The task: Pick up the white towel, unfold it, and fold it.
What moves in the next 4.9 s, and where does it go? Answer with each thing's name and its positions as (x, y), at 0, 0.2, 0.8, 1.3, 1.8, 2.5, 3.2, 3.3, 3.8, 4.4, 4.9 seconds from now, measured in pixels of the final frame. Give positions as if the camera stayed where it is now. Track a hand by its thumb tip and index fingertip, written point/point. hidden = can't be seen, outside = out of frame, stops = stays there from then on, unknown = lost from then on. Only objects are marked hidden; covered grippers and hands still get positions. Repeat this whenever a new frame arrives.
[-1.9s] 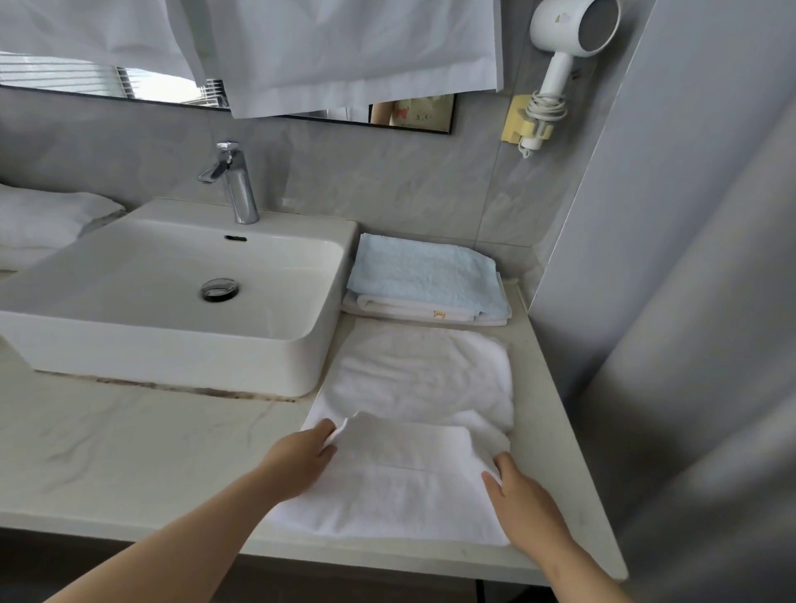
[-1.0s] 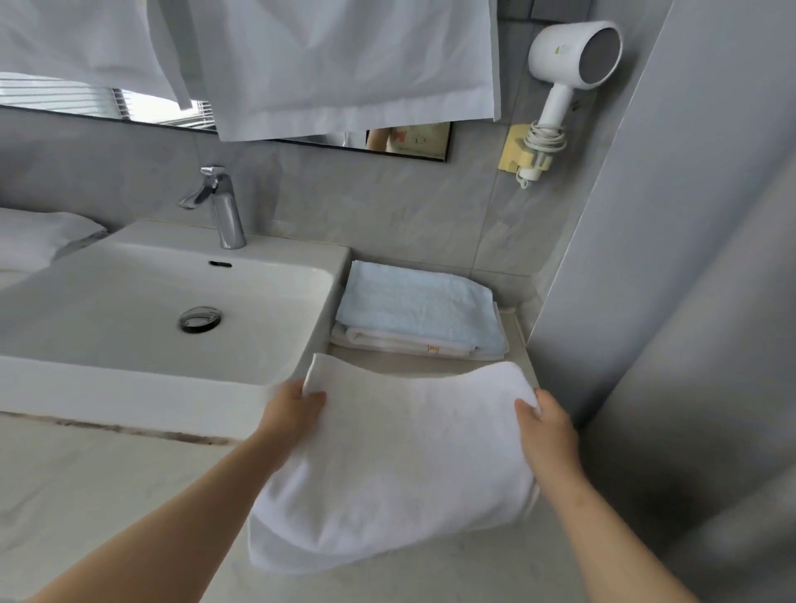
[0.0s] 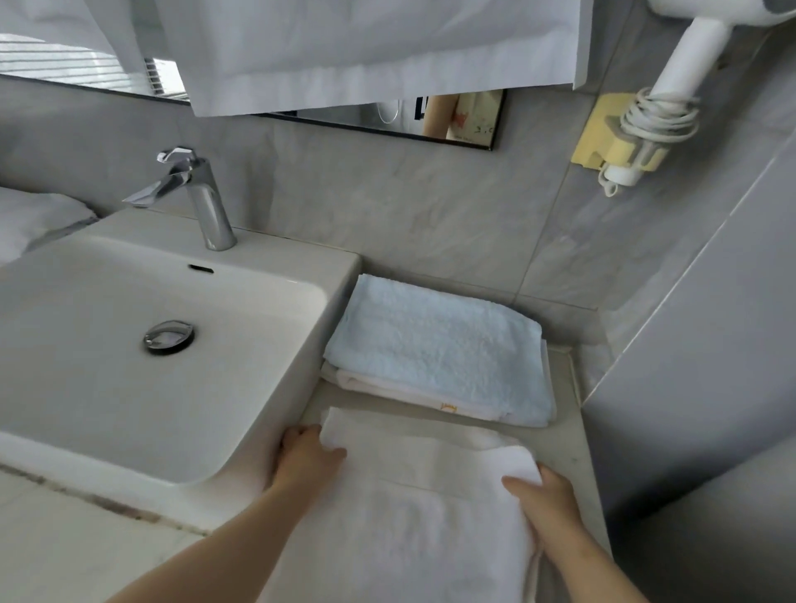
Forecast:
white towel with gold lettering: (413, 516) (406, 515) (411, 488) (381, 444) (386, 451) (422, 524) (447, 444) (441, 460) (407, 563) (411, 519) (409, 541)
left hand: (341, 447)/(327, 439) (350, 438)/(344, 431) (342, 381)/(342, 376) (285, 353)/(280, 335) (279, 333)/(258, 339) (298, 328)/(295, 336) (303, 318)/(301, 316) (317, 355)/(314, 360) (333, 542)/(319, 546) (358, 417)/(358, 418) (344, 452)/(326, 447)
right hand: (503, 484)/(508, 481) (500, 470)/(500, 459) (559, 441)/(560, 435) (553, 404)/(544, 391) (569, 396)/(570, 402) (672, 450)/(693, 455) (690, 475)/(719, 477) (659, 489)/(652, 480) (535, 586)/outside (515, 460)/(531, 438) (516, 506)/(510, 508)

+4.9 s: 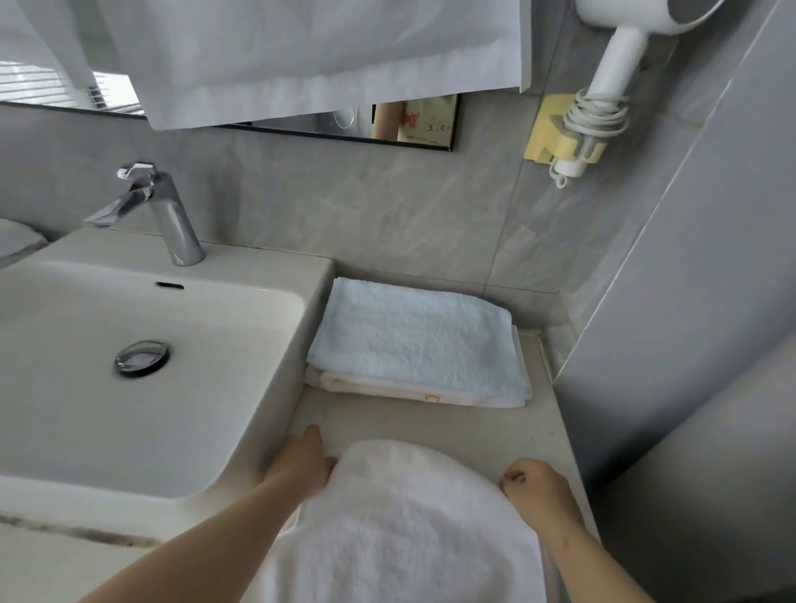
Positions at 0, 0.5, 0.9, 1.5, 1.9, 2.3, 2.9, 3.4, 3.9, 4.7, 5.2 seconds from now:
white towel with gold lettering: (408, 528) (418, 502) (407, 518) (407, 513) (417, 491) (419, 457) (441, 355) (450, 377) (439, 468) (430, 501) (427, 501)
left hand: (336, 453)/(318, 450) (320, 383)/(312, 395) (358, 420)/(342, 448) (338, 431)/(327, 442) (345, 389)/(343, 378) (306, 321)/(307, 324) (265, 215)/(259, 209) (303, 273)/(291, 200) (315, 374)/(330, 356) (329, 426)/(319, 376) outside/(397, 553)
right hand: (504, 481)/(498, 484) (572, 433)/(583, 429) (547, 462)/(552, 444) (532, 456)/(532, 463) (575, 422)/(568, 422) (596, 386)/(588, 382) (686, 271)/(683, 280) (669, 288)/(685, 248) (592, 369)/(583, 354) (548, 452)/(554, 425) outside/(438, 548)

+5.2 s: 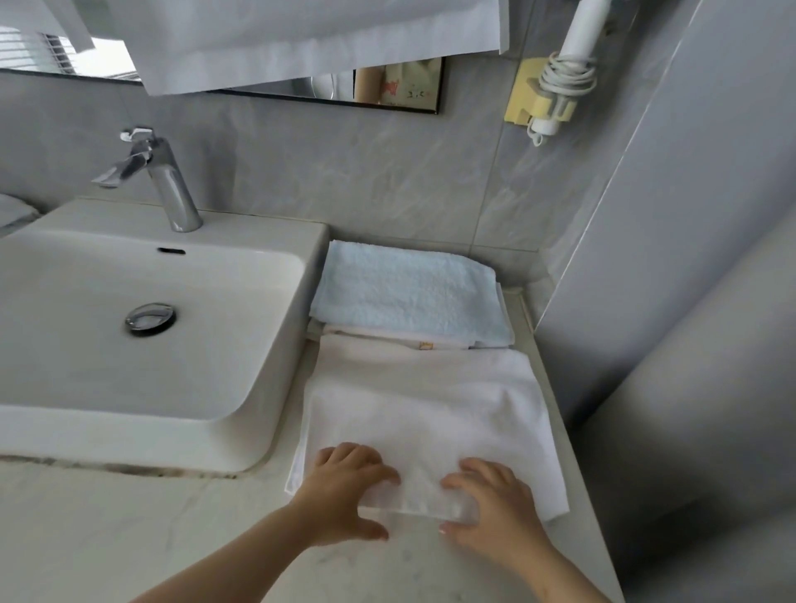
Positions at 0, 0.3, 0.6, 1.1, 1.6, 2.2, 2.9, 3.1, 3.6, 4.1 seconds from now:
white towel with gold lettering: (425, 425) (420, 446) (420, 458) (410, 459) (411, 459) (403, 467) (447, 509) (444, 515) (448, 516) (439, 513)
left hand: (388, 532)/(401, 470) (356, 524)/(369, 512) (327, 493)/(343, 495) (301, 505)/(302, 515) (287, 500)/(292, 499) (254, 522)/(271, 517) outside/(286, 592) outside/(275, 596) (263, 579)/(272, 587) outside
right hand: (437, 510)/(436, 463) (435, 555)/(422, 505) (460, 556)/(448, 541) (487, 548)/(481, 552) (494, 600)/(488, 593) (527, 584)/(522, 583) outside/(575, 602) outside outside/(560, 600) outside

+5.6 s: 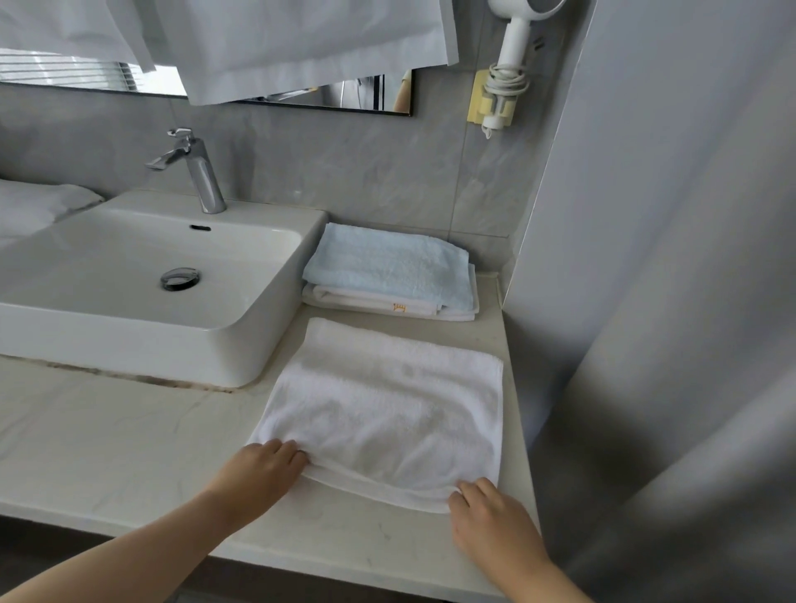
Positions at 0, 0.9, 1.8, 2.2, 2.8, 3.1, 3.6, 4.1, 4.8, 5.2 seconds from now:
white towel with gold lettering: (388, 410) (381, 327) (385, 358) (378, 422) (383, 395) (384, 400) stops
left hand: (256, 487)/(281, 476) (293, 240)/(270, 249) (271, 361)/(277, 352) (272, 437)/(264, 446) (274, 350)/(287, 347) (292, 346)/(300, 344) (305, 346)/(309, 344) (307, 342)/(306, 346) stops
right hand: (473, 515)/(464, 522) (515, 260)/(515, 269) (489, 374)/(489, 379) (477, 454)/(488, 466) (485, 365)/(494, 380) (476, 367)/(475, 355) (473, 360)/(474, 364) (472, 357)/(471, 362) stops

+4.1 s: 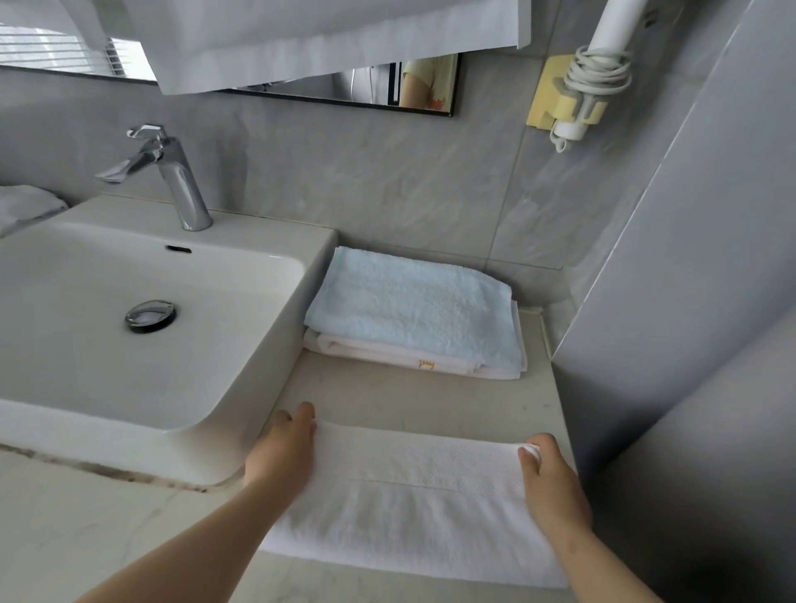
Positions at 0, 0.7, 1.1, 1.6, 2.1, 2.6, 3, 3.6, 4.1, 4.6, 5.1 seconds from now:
white towel with gold lettering: (417, 502) (410, 505) (412, 505) (410, 499) (402, 495) (404, 491) (408, 484) (415, 340) (433, 300) (432, 319) (420, 314)
left hand: (308, 417)/(307, 419) (308, 422)/(305, 418) (306, 418)/(302, 422) (381, 511)/(374, 490) (336, 462)/(330, 427) (321, 470)/(272, 471) (313, 448)/(297, 442) (295, 275)/(269, 261) (325, 243)/(344, 241) (336, 284)/(346, 266) (343, 288)/(354, 266)
right hand: (526, 446)/(525, 453) (519, 448)/(519, 443) (520, 450)/(519, 439) (409, 528)/(416, 492) (481, 501)/(516, 460) (494, 514)/(557, 509) (510, 526)/(523, 505) (544, 364)/(552, 351) (528, 284)/(541, 259) (523, 314)/(532, 293) (483, 315)/(484, 323)

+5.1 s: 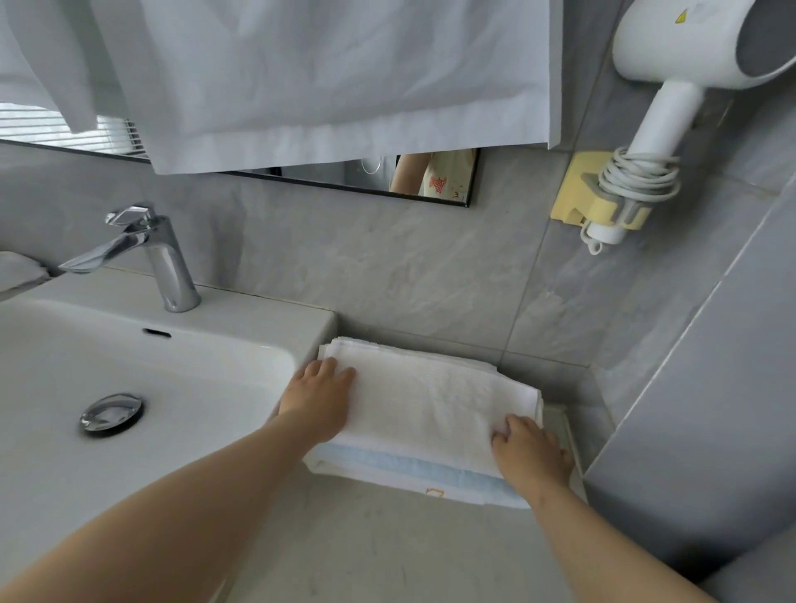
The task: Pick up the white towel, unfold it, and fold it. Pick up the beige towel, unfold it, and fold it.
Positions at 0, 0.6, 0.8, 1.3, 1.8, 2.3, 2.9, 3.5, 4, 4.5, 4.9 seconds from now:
white towel with gold lettering: (425, 404) (432, 371) stops
left hand: (339, 390)/(354, 361) (209, 557)/(229, 522) outside outside unknown
right hand: (503, 430)/(503, 437) (356, 568)/(362, 511) outside outside outside outside outside outside outside (229, 584)/outside outside/(444, 584)

